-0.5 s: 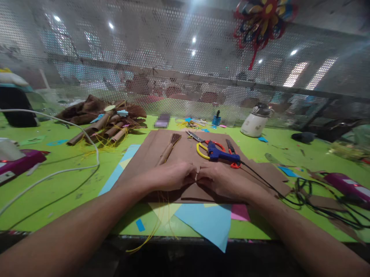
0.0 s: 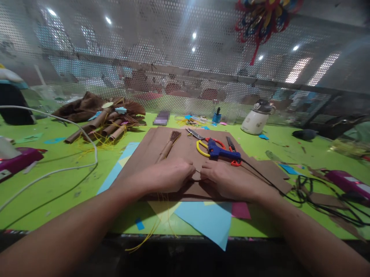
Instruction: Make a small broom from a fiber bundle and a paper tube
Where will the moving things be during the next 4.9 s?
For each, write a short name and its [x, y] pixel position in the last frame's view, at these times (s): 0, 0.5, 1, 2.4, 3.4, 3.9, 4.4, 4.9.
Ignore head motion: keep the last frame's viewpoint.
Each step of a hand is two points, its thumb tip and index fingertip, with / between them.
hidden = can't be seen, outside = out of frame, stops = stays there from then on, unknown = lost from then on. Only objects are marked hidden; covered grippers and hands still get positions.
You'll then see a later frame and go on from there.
small brown paper piece: [196, 185] [196, 185] [199, 174] [200, 178] [205, 180] [198, 183] [197, 183] [197, 186]
left hand: [189, 177]/[185, 184] [186, 181]/[187, 184] [198, 166]/[184, 175] [197, 173]/[186, 180] [201, 154]/[201, 161] [198, 177]/[195, 178] [192, 176]/[190, 179] [194, 178]/[196, 179]
right hand: [204, 182]/[209, 185] [207, 183]/[210, 188] [210, 168]/[209, 174] [207, 172]/[215, 176] [207, 171]/[211, 178] [203, 176]/[206, 182] [200, 177]/[200, 180] [199, 178]/[198, 180]

